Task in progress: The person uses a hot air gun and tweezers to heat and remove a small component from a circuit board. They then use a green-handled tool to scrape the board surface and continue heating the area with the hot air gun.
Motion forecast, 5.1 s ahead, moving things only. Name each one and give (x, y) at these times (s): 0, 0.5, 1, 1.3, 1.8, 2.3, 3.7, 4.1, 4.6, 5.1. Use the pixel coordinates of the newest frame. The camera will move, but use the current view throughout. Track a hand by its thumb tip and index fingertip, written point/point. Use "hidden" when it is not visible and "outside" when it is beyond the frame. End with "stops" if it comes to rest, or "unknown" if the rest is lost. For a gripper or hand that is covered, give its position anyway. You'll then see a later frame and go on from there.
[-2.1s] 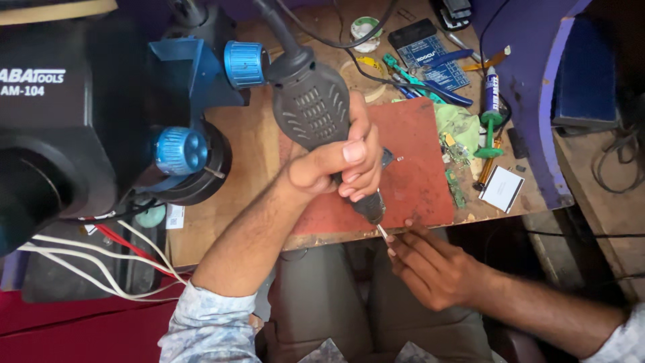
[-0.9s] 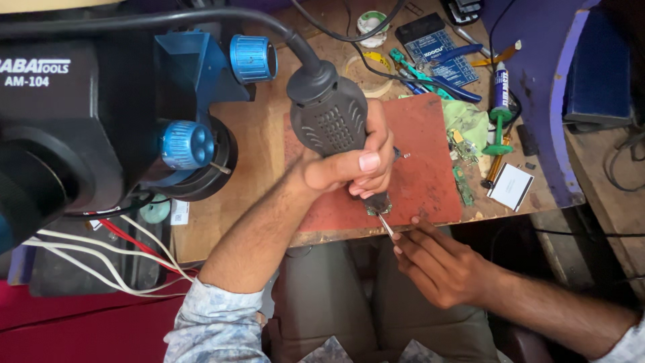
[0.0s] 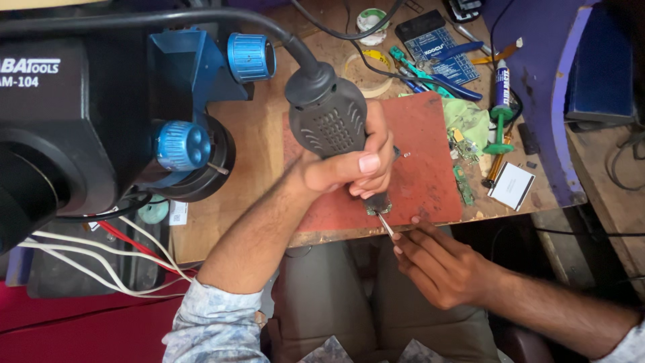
left hand: (372, 163)/(365, 152) (365, 168)/(359, 157) (371, 165)/(362, 155) (369, 174)/(358, 163) (366, 176)/(358, 164) (371, 172)/(359, 162) (370, 176)/(357, 166) stops

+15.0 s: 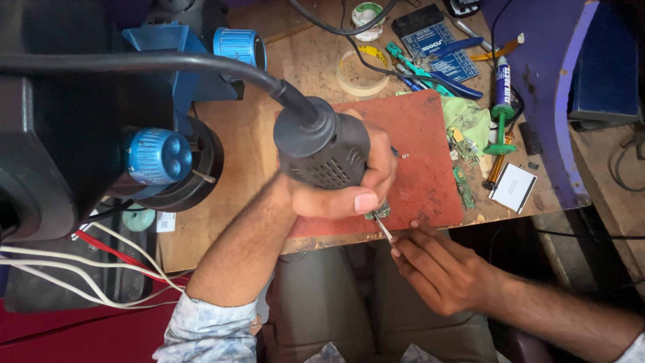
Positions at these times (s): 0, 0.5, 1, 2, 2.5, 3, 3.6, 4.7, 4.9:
left hand: (370, 204)/(356, 188) (372, 206)/(361, 192) (372, 208)/(360, 193) (368, 214)/(356, 197) (373, 205)/(359, 192) (371, 207)/(357, 193) (377, 206)/(362, 191) (376, 212)/(358, 197) (385, 210)/(362, 198)

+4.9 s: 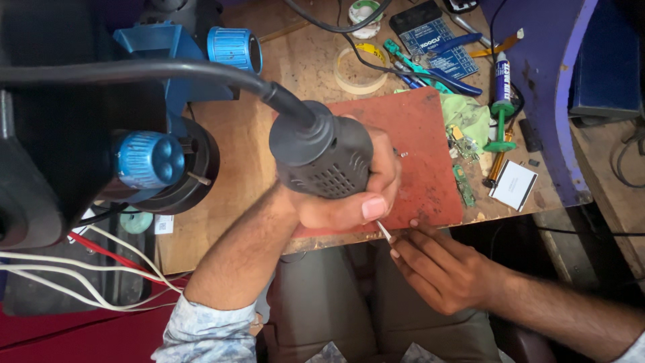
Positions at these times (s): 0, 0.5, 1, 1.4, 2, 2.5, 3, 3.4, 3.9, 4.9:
black hot air gun: (321, 158) (334, 154) (336, 154) (332, 151) (334, 161) stops
left hand: (383, 208)/(360, 196) (395, 194)/(372, 185) (395, 195)/(374, 184) (388, 197)/(369, 184) (392, 207)/(369, 196) (388, 207)/(364, 196) (386, 206)/(362, 195) (386, 205)/(362, 195) (385, 206)/(362, 194) (378, 217)/(357, 204)

